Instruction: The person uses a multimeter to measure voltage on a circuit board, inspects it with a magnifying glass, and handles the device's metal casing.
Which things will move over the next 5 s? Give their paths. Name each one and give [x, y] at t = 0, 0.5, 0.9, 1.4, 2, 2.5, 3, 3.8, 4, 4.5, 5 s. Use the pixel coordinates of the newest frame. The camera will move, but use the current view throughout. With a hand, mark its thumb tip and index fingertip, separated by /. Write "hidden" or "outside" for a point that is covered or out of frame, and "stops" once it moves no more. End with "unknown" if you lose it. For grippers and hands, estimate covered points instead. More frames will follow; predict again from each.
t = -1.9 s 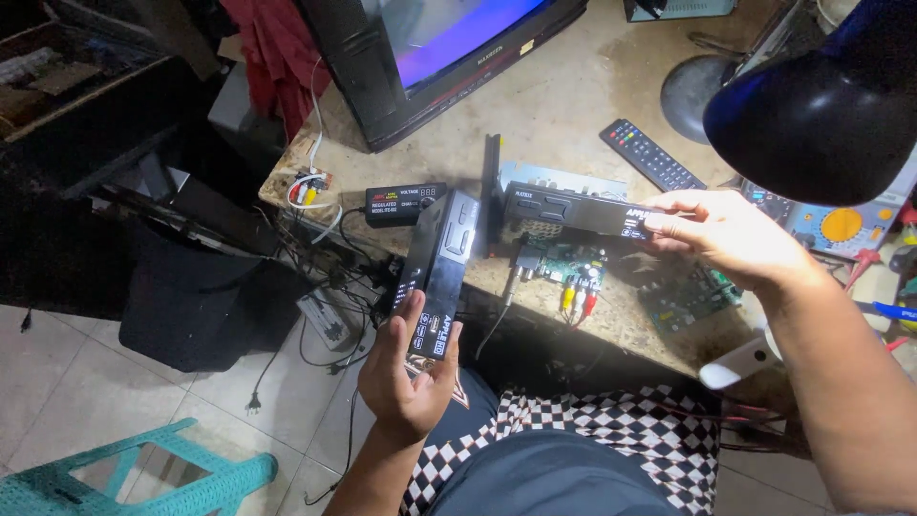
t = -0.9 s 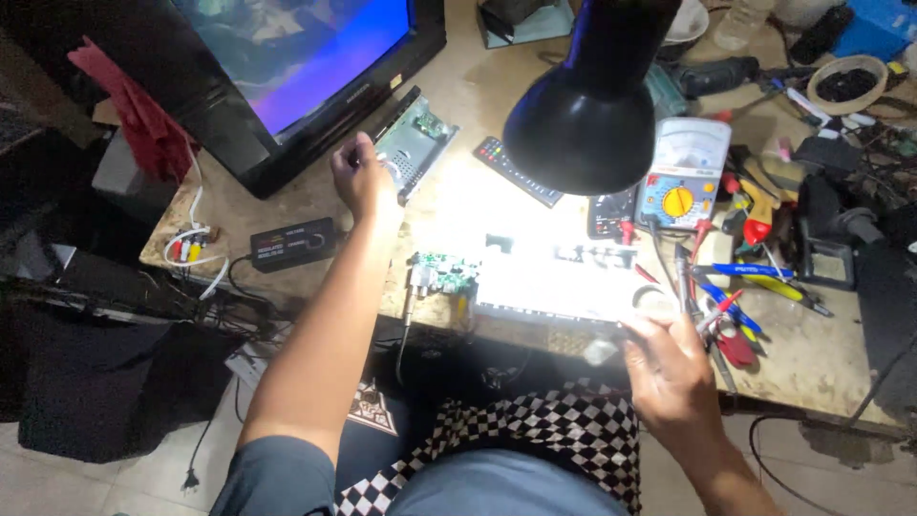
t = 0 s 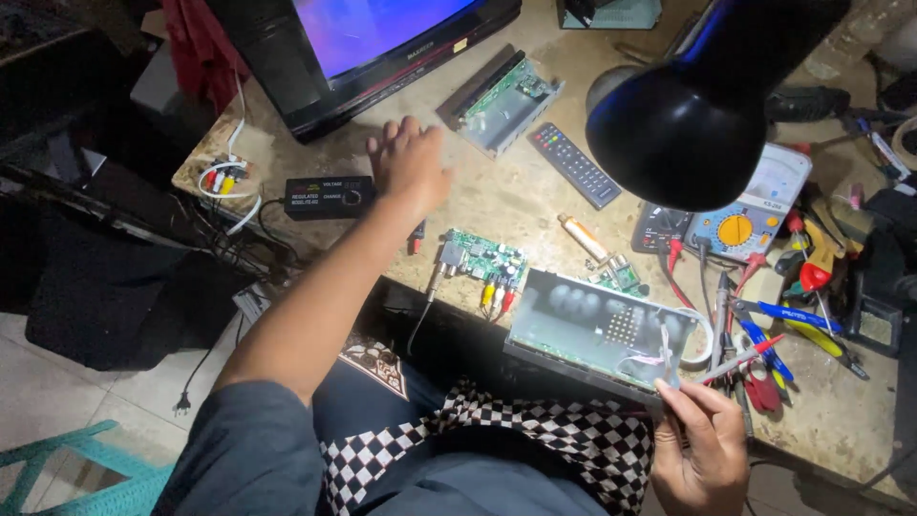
empty metal casing with black front panel: [599, 334] [560, 318] [546, 304] [492, 247] [364, 188] [397, 166] [421, 156] [435, 161] [427, 160] [447, 141] [447, 145]
black regulated power adapter: [330, 196] [324, 198] [311, 198] [300, 197] stops
black and yellow desoldering pump: [420, 208] [376, 193] [363, 194] [364, 183] [371, 175] stops
left hand: [453, 168]/[439, 135] [400, 171]/[406, 166] [401, 198]/[393, 177] [398, 191]/[380, 163] [397, 234]/[366, 169] [420, 237]/[412, 162] [431, 210]/[395, 105] [424, 231]/[417, 138] [422, 229]/[416, 147] [439, 223]/[398, 112] [437, 220]/[391, 116]
right hand: [660, 407]/[665, 382] [626, 396]/[624, 364] [610, 374]/[604, 345] [564, 283]/[550, 268] [425, 271]/[426, 244] [441, 215]/[442, 201] [453, 225]/[447, 224] [469, 254]/[462, 255] [468, 259]/[471, 262] [471, 252]/[474, 253] [470, 254]/[469, 253]

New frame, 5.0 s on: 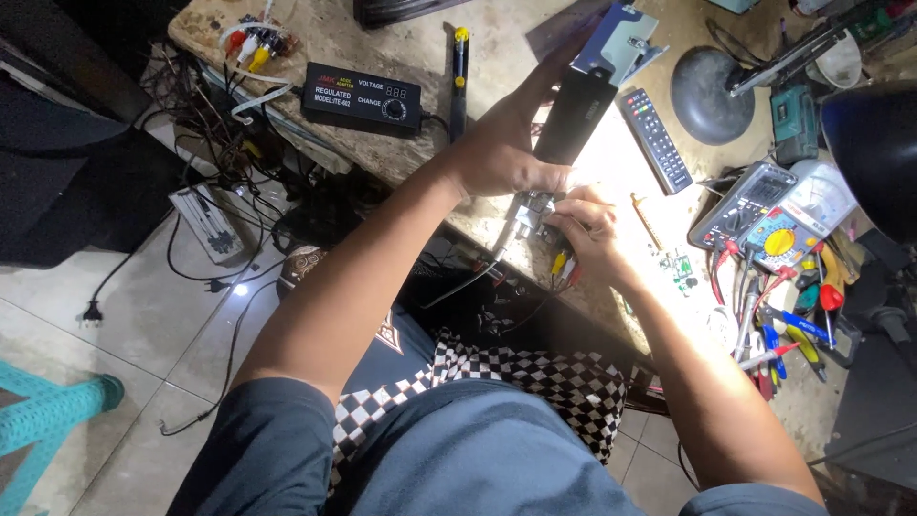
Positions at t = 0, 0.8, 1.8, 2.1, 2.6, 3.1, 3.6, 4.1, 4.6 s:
empty metal casing with black front panel: [595, 89] [573, 84] [555, 93] [559, 90] [563, 94] [556, 91] [543, 105] [573, 113] [590, 128]
left hand: [586, 181]/[580, 36] [557, 171]/[549, 34] [519, 173]/[518, 40] [532, 173]/[526, 39] [546, 175]/[527, 43] [540, 180]/[526, 40] [536, 191]/[547, 130] [569, 184]/[600, 57] [581, 196]/[614, 74]
right hand: [549, 216]/[546, 214] [549, 212]/[543, 215] [548, 219]/[547, 214] [543, 220]/[543, 214] [553, 216]/[551, 218] [546, 217]/[544, 215] [533, 185]/[533, 166] [536, 174]/[538, 174] [553, 187]/[554, 183]

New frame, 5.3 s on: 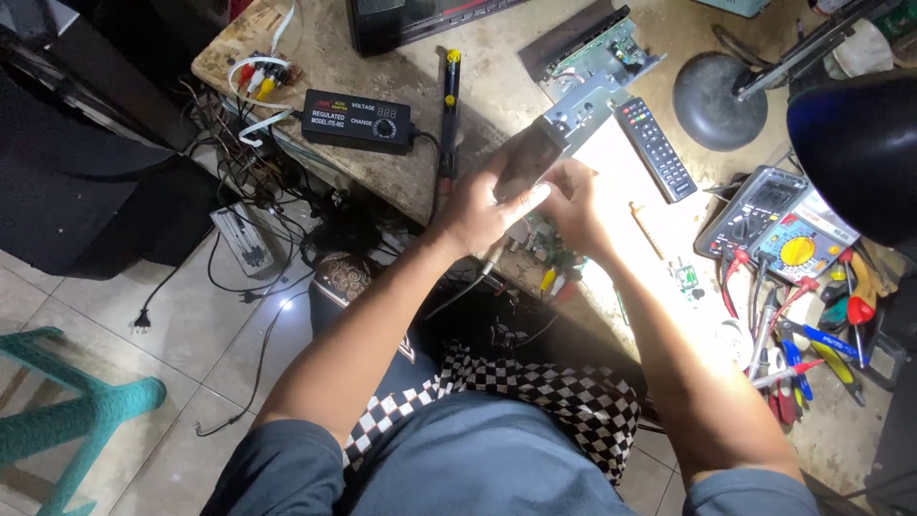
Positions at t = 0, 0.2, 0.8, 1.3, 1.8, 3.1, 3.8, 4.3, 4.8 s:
left hand: [557, 181]/[536, 157] [554, 183]/[532, 166] [532, 197]/[518, 143] [530, 201]/[520, 157] [530, 199]/[518, 161] [536, 197]/[521, 166] stops
right hand: [541, 187]/[541, 187] [540, 201]/[540, 198] [541, 203]/[542, 202] [540, 202]/[543, 199] [559, 192]/[559, 188] [536, 198]/[533, 205] [542, 204]/[542, 197] [549, 201]/[546, 190] [541, 198]/[550, 182]

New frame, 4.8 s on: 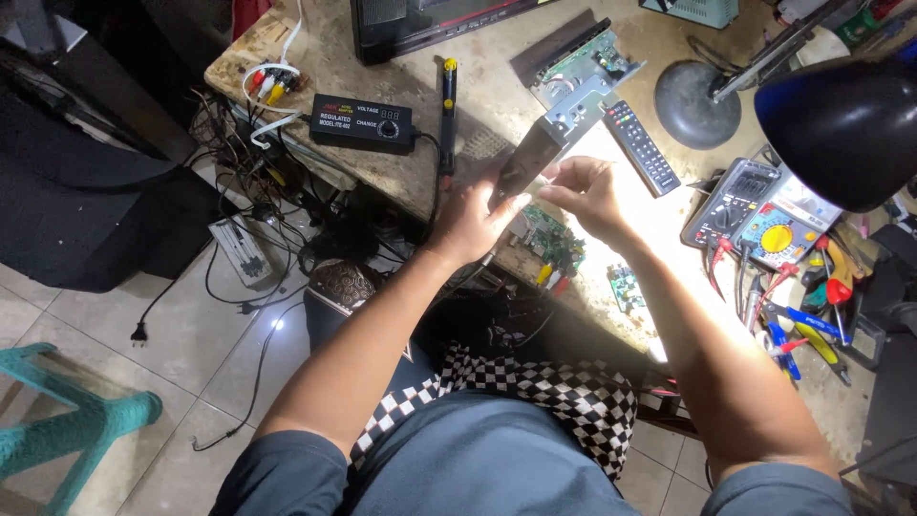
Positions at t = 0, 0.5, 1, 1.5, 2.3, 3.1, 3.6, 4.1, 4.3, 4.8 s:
empty metal casing with black front panel: [550, 142] [547, 141] [549, 141] [549, 141] [556, 145] [563, 140] [565, 138] [552, 140] [551, 138] [524, 117]
left hand: [533, 190]/[517, 162] [530, 194]/[517, 163] [525, 197]/[508, 190] [527, 189]/[515, 179] [529, 194]/[510, 189] [523, 197]/[507, 195] [523, 196]/[505, 201] [520, 203]/[503, 200] [524, 189]/[510, 180] [507, 183]/[492, 172]
right hand: [534, 194]/[541, 179] [544, 189]/[543, 190] [546, 207]/[545, 178] [530, 207]/[532, 202] [532, 200]/[530, 201] [541, 198]/[542, 194] [536, 198]/[543, 197] [545, 285]/[582, 255] [553, 271]/[581, 246] [562, 251]/[576, 232]

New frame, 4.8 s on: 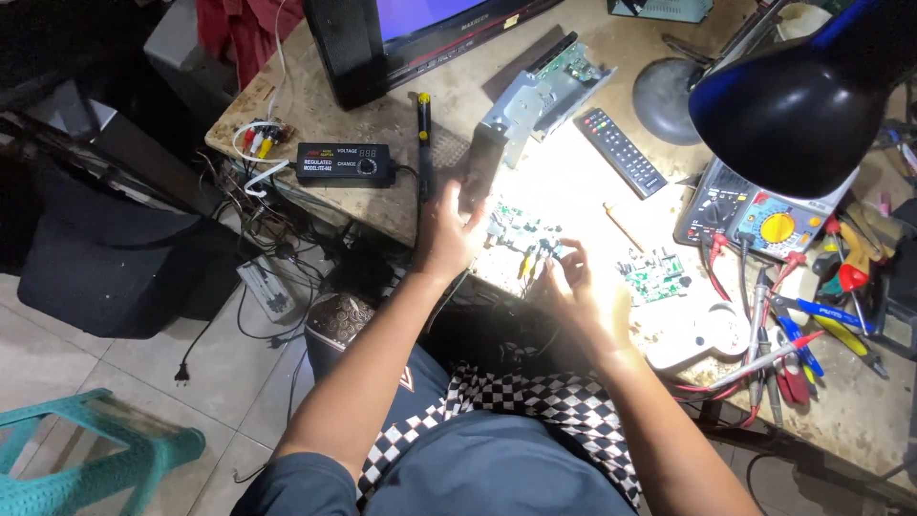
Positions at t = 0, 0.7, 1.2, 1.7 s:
left hand: [490, 203]/[475, 194] [289, 229]/[268, 215] [228, 222]/[227, 210] [249, 178]/[246, 174]
right hand: [547, 264]/[560, 244] [579, 308]/[595, 287] [595, 311]/[610, 299] [579, 332]/[588, 323]

